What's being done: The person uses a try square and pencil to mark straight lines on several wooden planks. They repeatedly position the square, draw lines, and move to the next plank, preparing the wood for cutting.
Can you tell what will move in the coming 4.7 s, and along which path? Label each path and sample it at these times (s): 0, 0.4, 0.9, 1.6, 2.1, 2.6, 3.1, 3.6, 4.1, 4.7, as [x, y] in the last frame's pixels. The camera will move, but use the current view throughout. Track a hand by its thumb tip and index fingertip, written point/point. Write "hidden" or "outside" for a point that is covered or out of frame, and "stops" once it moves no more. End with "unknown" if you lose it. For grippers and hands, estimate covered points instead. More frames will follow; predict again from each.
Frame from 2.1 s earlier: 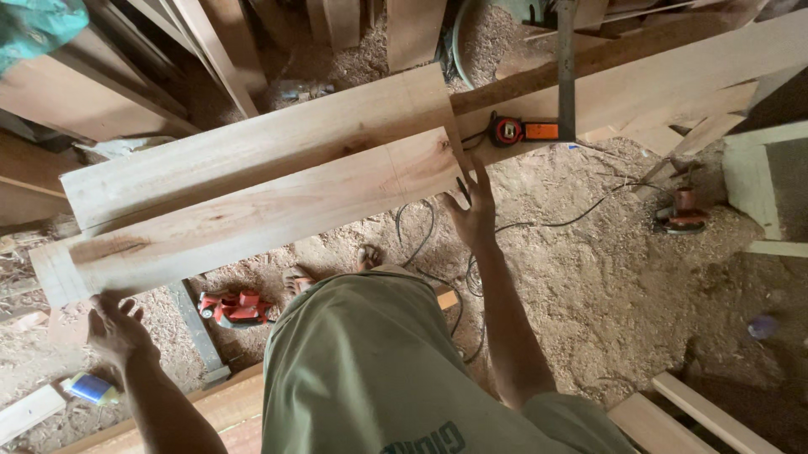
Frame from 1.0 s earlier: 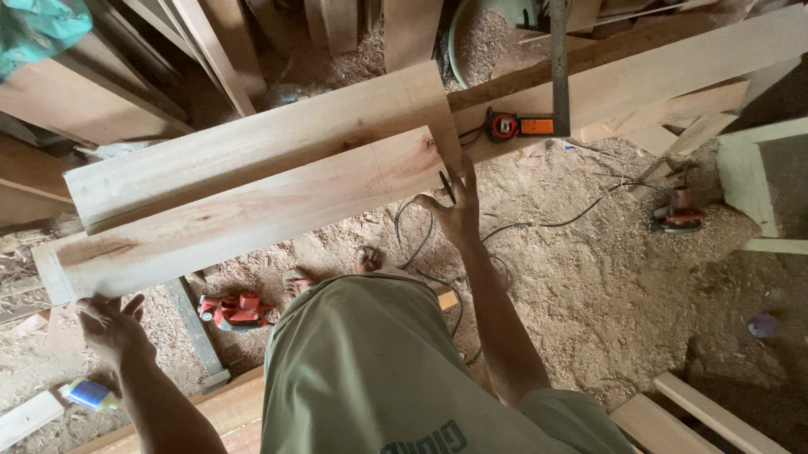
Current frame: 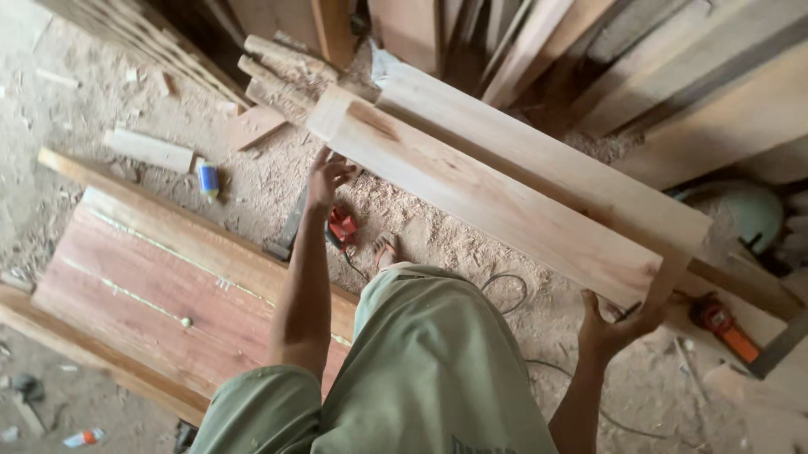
black pencil: [626, 314] [622, 311] [623, 310] [634, 297] [633, 297] [651, 305] [671, 314] [664, 314] stops
narrow pale plank with dark knots: [487, 207] [485, 202] [487, 204] [497, 199] [495, 196] [505, 193] [524, 184] [526, 192] stops
left hand: [341, 158]/[334, 136] [355, 167]/[324, 138] [364, 171]/[337, 140] [368, 165]/[341, 138] [367, 166]/[339, 139] [360, 150]/[367, 145] [401, 155]/[383, 117] [386, 160]/[360, 121] [386, 162]/[358, 124] [393, 163]/[368, 122]
right hand: [585, 292]/[661, 298] [587, 287]/[662, 304] [589, 289]/[663, 302] [600, 279]/[666, 283] [595, 276]/[665, 281] [610, 288]/[686, 298] [628, 298]/[707, 304] [629, 299]/[697, 299] [623, 292]/[705, 302] [620, 289]/[708, 312]

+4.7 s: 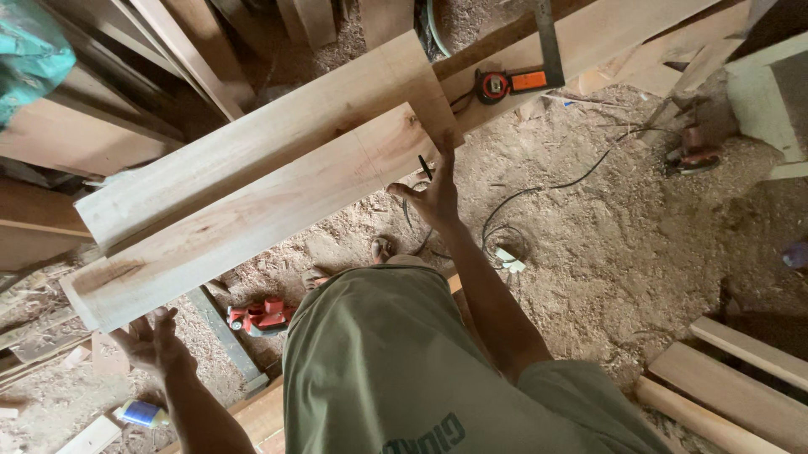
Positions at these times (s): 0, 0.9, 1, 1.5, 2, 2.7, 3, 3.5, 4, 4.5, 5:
try square with orange handle: [549, 66] [549, 66] [549, 66] [549, 66] [549, 66] [549, 66] [549, 66] [554, 47] [558, 28] [564, 8] [561, 1]
black pencil: [427, 169] [415, 179] [412, 179] [397, 176] [400, 182] [399, 179] [402, 180] [451, 144] [501, 109] [550, 73] [537, 55]
narrow pale plank with dark knots: [261, 213] [263, 210] [263, 211] [268, 211] [277, 213] [280, 214] [287, 212] [287, 221] stops
left hand: [164, 309]/[100, 315] [160, 309]/[100, 318] [159, 307]/[97, 317] [149, 315]/[92, 332] [147, 327]/[99, 338] [149, 316]/[113, 331] [158, 315]/[123, 328] [213, 338]/[175, 357] [282, 327]/[271, 328] [332, 266]/[328, 266] [369, 280]/[359, 280]
right hand: [391, 189]/[444, 135] [384, 185]/[443, 149] [382, 184]/[442, 149] [371, 180]/[426, 146] [375, 187]/[426, 153] [369, 182]/[430, 145] [373, 183]/[431, 145] [261, 198]/[294, 153] [382, 150]/[401, 121] [550, 30]/[542, 54] [569, 7]/[562, 18]

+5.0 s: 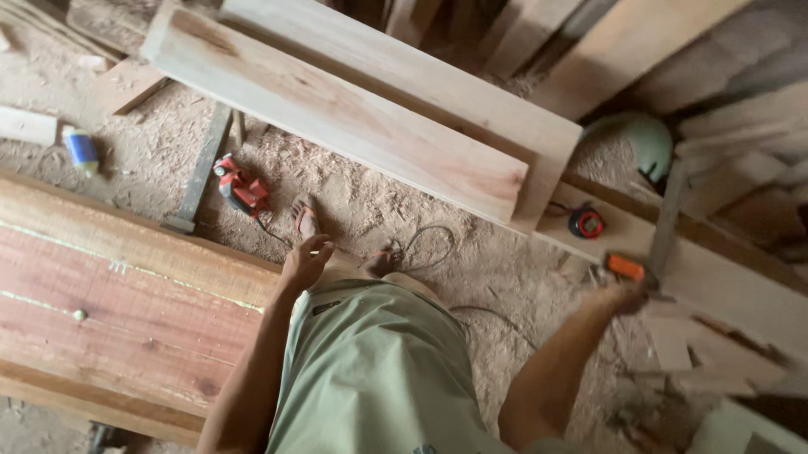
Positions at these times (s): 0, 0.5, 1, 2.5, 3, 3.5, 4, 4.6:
try square with orange handle: [655, 257] [617, 179] [240, 229] [209, 139] [207, 137] [207, 133] stops
black pencil: [599, 270] [609, 240] hidden [122, 236] [105, 191] [110, 153] [144, 166] [103, 164]
left hand: [330, 245]/[326, 237] [335, 251]/[341, 242] [126, 227]/[131, 215] [116, 232]/[129, 229] [103, 185]/[115, 182] [106, 147]/[117, 143] [135, 159]/[151, 157] [100, 153]/[110, 149]
right hand: [653, 269]/[641, 269] [569, 221]/[581, 219] [195, 229]/[214, 225] [163, 138]/[177, 137] [158, 136]/[169, 133] stops

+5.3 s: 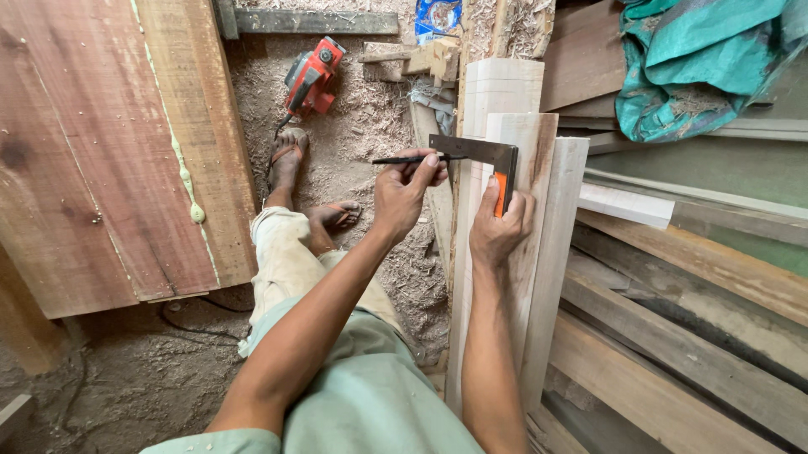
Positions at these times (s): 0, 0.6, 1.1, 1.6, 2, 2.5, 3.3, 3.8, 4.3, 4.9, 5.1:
try square with orange handle: [497, 158] [501, 152] [489, 178] [485, 163] [489, 163] [492, 161] [496, 164] [498, 219] [489, 309] [531, 405] [537, 415]
black pencil: [418, 159] [423, 127] [373, 139] [387, 146] [430, 141] [446, 134] [463, 139] [432, 195] [489, 318] [522, 397] [524, 428]
left hand: [430, 158]/[435, 154] [433, 122]/[438, 127] [382, 132]/[389, 133] [394, 141]/[400, 140] [433, 138]/[443, 140] [452, 130]/[460, 140] [473, 138]/[475, 144] [450, 200]/[457, 220] [501, 320]/[506, 317] [526, 419]/[550, 390] [538, 415]/[539, 407]
right hand: [495, 182]/[500, 193] [497, 177]/[504, 189] [489, 199]/[495, 210] [484, 187]/[491, 199] [486, 187]/[494, 199] [489, 188]/[498, 198] [491, 189]/[497, 199] [499, 243]/[503, 256] [471, 346]/[478, 341] [510, 402]/[501, 401] [516, 426]/[505, 422]

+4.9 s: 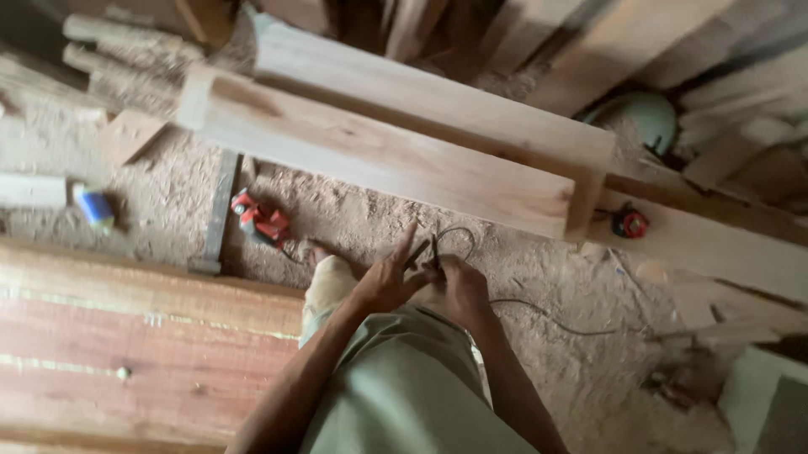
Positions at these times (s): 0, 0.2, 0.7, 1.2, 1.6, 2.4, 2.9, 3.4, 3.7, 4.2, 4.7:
try square with orange handle: [415, 255] [443, 244] [529, 145] [553, 151] [553, 153] stops
black pencil: [434, 251] [492, 248] [504, 265] [442, 276] [464, 289] [469, 264] [539, 201] [552, 217] [507, 242] [505, 241] [518, 233]
left hand: [423, 267]/[412, 228] [435, 247]/[438, 238] [525, 143]/[521, 137] [539, 144]/[539, 137] [537, 147]/[545, 136] [541, 154]/[550, 140] stops
right hand: [430, 268]/[436, 274] [479, 260]/[481, 267] [490, 263]/[487, 273] [429, 271]/[424, 275] [454, 273]/[446, 278] [474, 244]/[458, 242] [545, 193]/[542, 178] [559, 202]/[555, 188] [519, 228]/[515, 216] [517, 228]/[511, 216] [528, 222]/[523, 209]

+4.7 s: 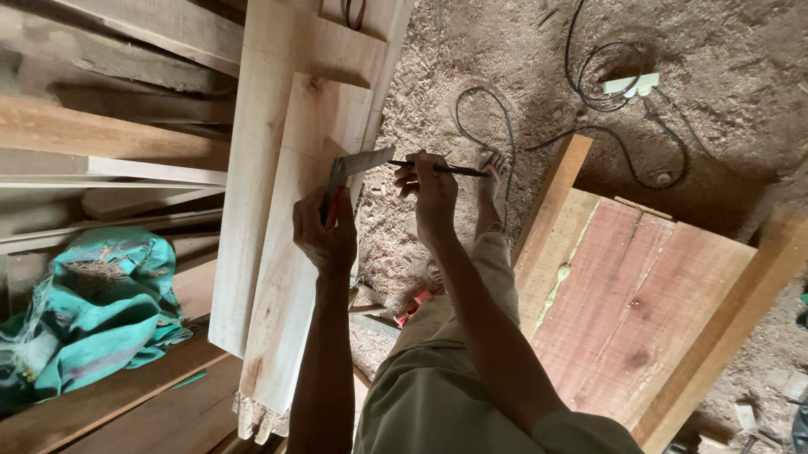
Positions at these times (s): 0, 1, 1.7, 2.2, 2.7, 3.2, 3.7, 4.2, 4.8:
try square with orange handle: [345, 168] [343, 166] [344, 165] [346, 163] [349, 126] [346, 120] stops
black pencil: [438, 168] [395, 161] [413, 154] [429, 156] [453, 172] [457, 162] [432, 104] [404, 87] [441, 99]
left hand: [343, 190]/[327, 189] [344, 187]/[327, 187] [345, 188]/[327, 187] [345, 188]/[328, 186] [348, 156]/[334, 150] [346, 148]/[331, 144] stops
right hand: [423, 158]/[410, 162] [379, 151]/[370, 157] [379, 140]/[369, 135] [396, 142]/[386, 139] [423, 155]/[415, 152] [431, 147]/[420, 144] [411, 93]/[397, 96] [393, 84]/[379, 103] [429, 91]/[407, 100]

